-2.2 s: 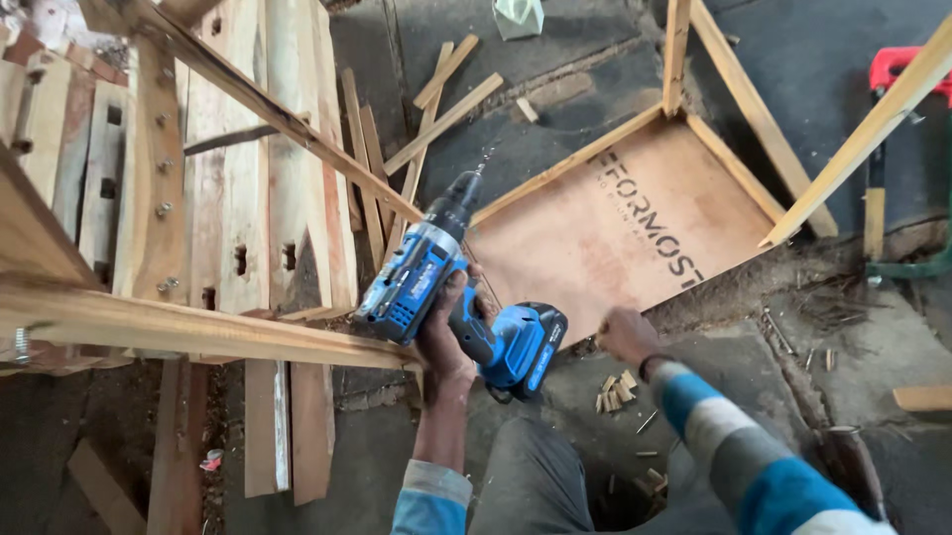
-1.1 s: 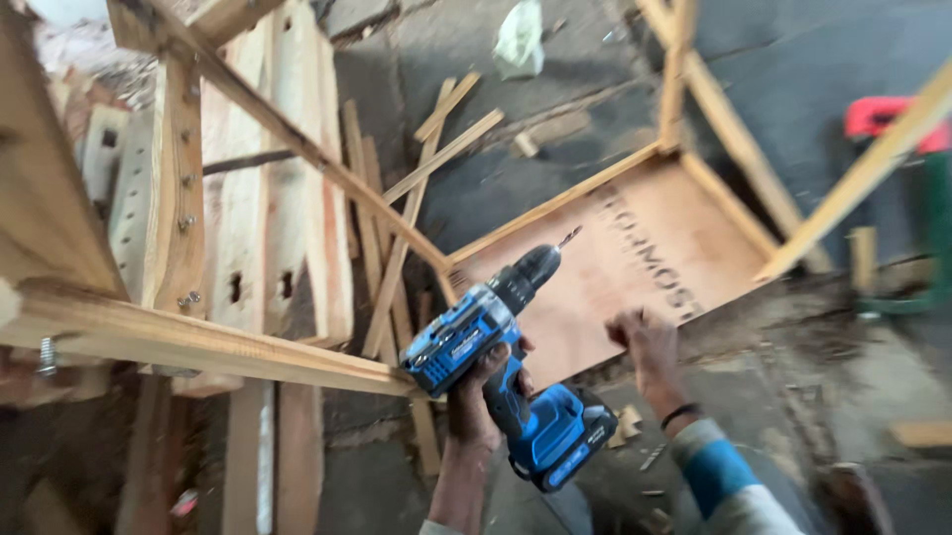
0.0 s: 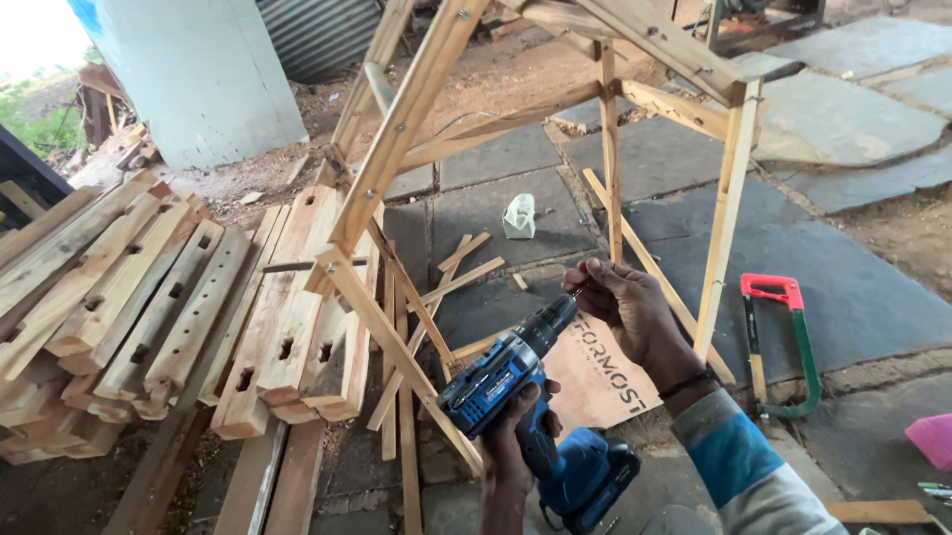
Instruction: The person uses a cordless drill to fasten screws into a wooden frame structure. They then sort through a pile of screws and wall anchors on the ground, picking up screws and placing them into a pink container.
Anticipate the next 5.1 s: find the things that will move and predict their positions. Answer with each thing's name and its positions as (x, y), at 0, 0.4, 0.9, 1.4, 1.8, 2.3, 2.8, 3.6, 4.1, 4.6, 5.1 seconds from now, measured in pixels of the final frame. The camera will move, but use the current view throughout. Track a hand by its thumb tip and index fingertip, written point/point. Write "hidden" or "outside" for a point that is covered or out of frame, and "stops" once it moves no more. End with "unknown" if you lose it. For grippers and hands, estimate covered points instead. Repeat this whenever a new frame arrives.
blue cordless drill: (524, 403) (511, 418) (499, 431) (516, 419) (563, 341) (607, 244) (631, 241) (625, 221) (622, 216) (629, 220) (630, 223)
left hand: (536, 384)/(534, 369) (524, 397)/(528, 373) (516, 406)/(516, 386) (530, 397)/(534, 381) (569, 330)/(577, 318) (620, 240)/(624, 232) (645, 239)/(652, 233) (648, 212)/(651, 211) stops
right hand: (596, 262)/(578, 269) (593, 254)/(574, 260) (580, 262)/(565, 270) (596, 257)/(583, 278) (636, 221)/(619, 233) (765, 191)/(766, 182) (755, 177)/(748, 153) (750, 179)/(748, 172) (755, 183)/(747, 164) (752, 182)/(744, 164) (739, 170)/(737, 161)

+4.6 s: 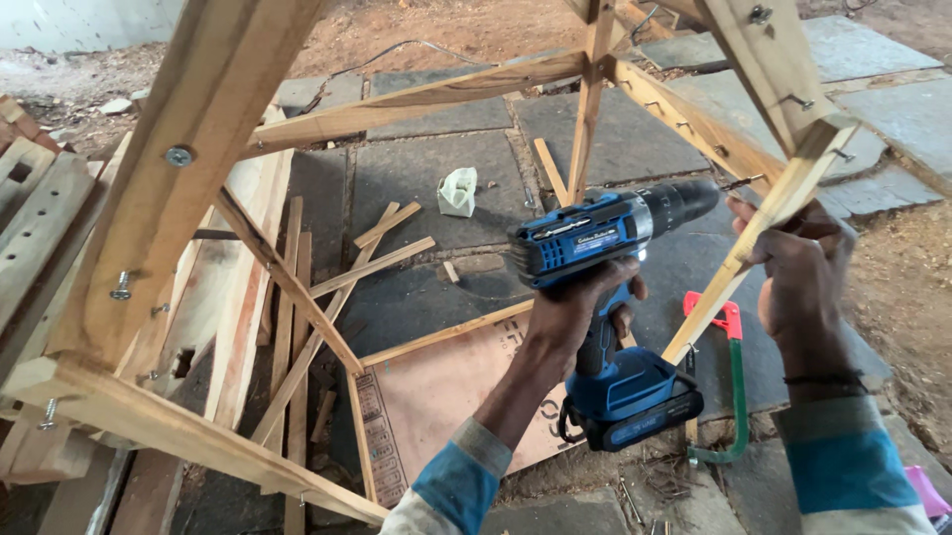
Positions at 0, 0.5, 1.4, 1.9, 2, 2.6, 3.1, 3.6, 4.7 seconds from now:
blue cordless drill: (610, 285) (607, 285) (511, 304) (552, 450) (541, 498) (528, 484) (530, 484) (531, 470) (531, 470)
left hand: (634, 265)/(638, 263) (628, 269)/(633, 261) (568, 363)/(544, 315) (542, 508)/(538, 459) (532, 520)/(528, 482) (535, 482)/(508, 461) (525, 500)/(504, 460) outside outside
right hand: (758, 239)/(751, 211) (745, 219)/(742, 205) (526, 409)/(535, 306) (535, 508)/(537, 442) outside/(542, 483) (541, 494)/(533, 433) (564, 491)/(563, 441) outside outside

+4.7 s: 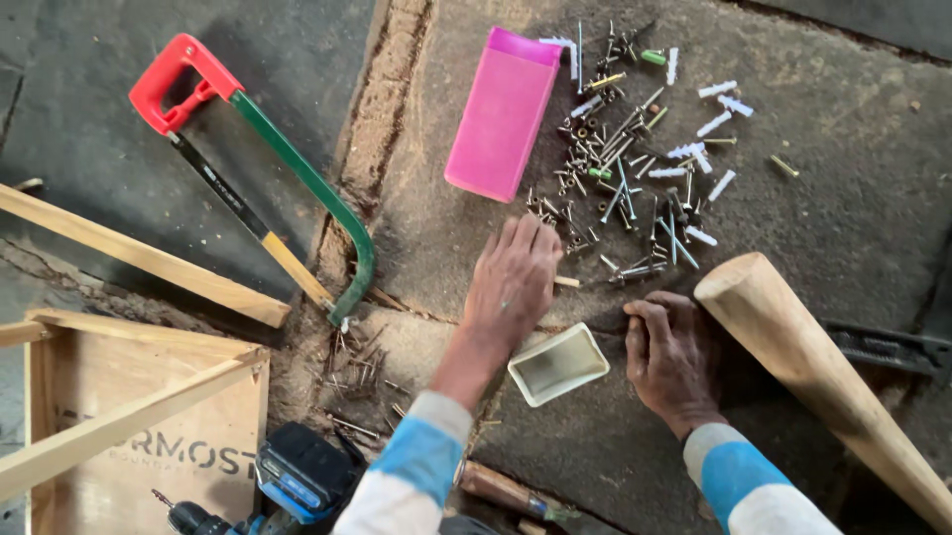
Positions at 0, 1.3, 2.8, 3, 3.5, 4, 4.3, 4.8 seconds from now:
handful of small screws: hidden hidden (534, 164) hidden hidden hidden hidden (541, 134)
left hand: (561, 253)/(555, 240) (524, 121)/(524, 65) (571, 106)/(569, 114) (605, 136)/(587, 138) (594, 114)/(592, 120) (598, 131)/(614, 135) (615, 134)/(599, 132) (511, 81)/(554, 111)

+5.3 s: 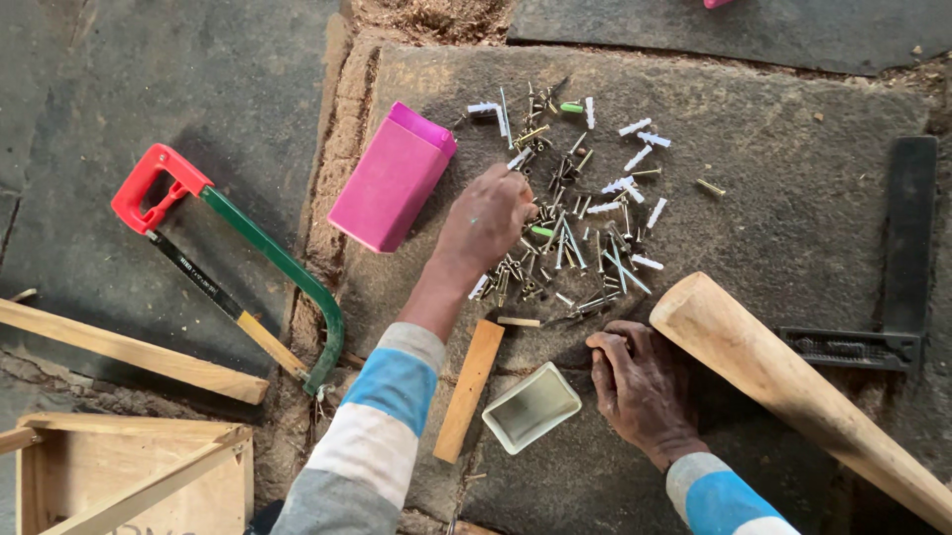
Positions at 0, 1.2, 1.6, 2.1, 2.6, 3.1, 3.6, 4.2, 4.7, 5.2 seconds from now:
open pink plastic container: (393, 177) (393, 177) (393, 177) (393, 177) (393, 177) (304, 222) (238, 217) stops
handful of small screws: hidden hidden hidden hidden (468, 265) (461, 272) (447, 267) (438, 258) stops
left hand: (541, 200)/(528, 196) (436, 238)/(458, 239) (444, 248)/(465, 248) (440, 264)/(466, 268) (444, 260)/(460, 226) (440, 268)/(457, 232) (422, 266)/(445, 226) (409, 256)/(431, 215) stops
right hand: (594, 357)/(593, 341) (596, 356)/(596, 340) (601, 364)/(601, 349) (601, 374)/(596, 361) (557, 147)/(543, 122) (406, 153)/(411, 155) (507, 140)/(503, 130) (468, 199)/(476, 190) (466, 128)/(464, 109) (457, 150)/(450, 136)

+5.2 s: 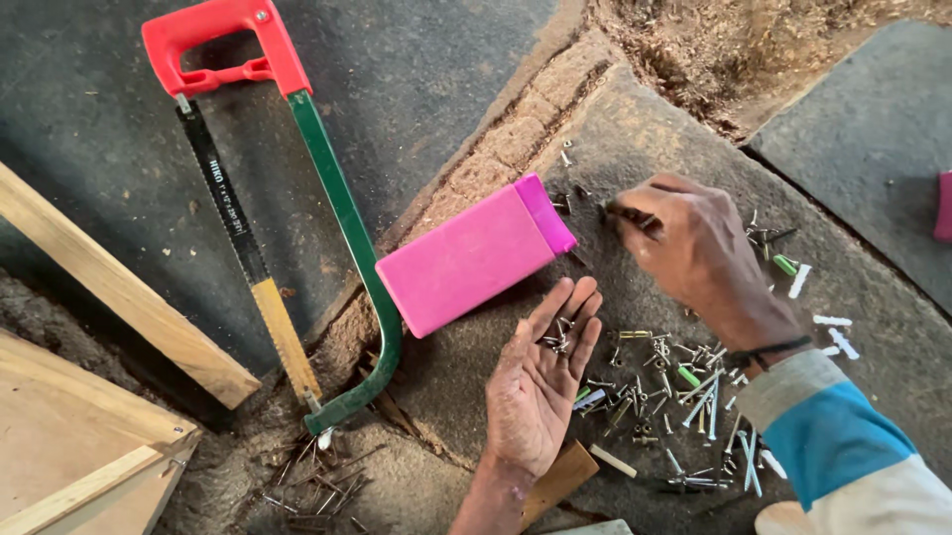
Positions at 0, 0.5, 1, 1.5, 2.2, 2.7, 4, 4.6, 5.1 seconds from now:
right hand: (617, 223)/(617, 204) (605, 230)/(621, 235) (571, 163)/(574, 147) (595, 236)/(591, 238) (637, 207)/(640, 194) (573, 234)/(579, 235) (663, 321)/(678, 320) (613, 367)/(631, 358) (611, 353)/(632, 358)

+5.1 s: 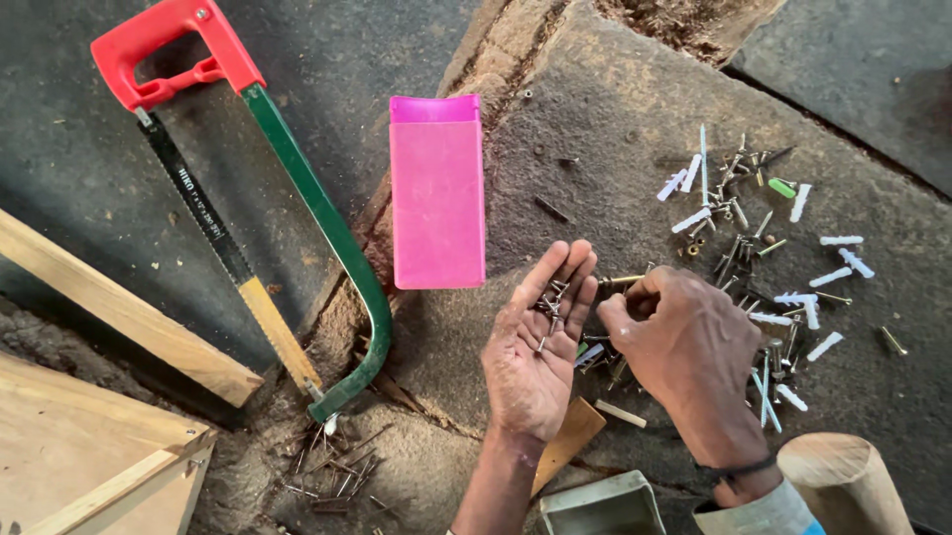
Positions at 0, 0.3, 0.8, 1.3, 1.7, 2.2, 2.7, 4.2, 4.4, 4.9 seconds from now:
handful of small screws: (550, 306) (565, 313) (566, 308) (567, 308) (584, 314) (578, 312) (583, 314) (597, 316) stops
left hand: (512, 292)/(559, 247) (535, 288)/(576, 252) (532, 290)/(580, 254) (539, 287)/(585, 253) (557, 293)/(601, 258) (554, 291)/(597, 259) (558, 292)/(602, 261) (568, 297)/(613, 267) (570, 294)/(615, 265) (574, 291)/(618, 260)
right hand: (612, 304)/(637, 306) (606, 312)/(619, 300) (720, 207)/(716, 187) (712, 235)/(726, 222) (699, 269)/(703, 249) (715, 255)/(711, 230) (703, 263)/(726, 256) (731, 189)/(733, 167) (725, 206)/(731, 186) (695, 256)/(698, 246)

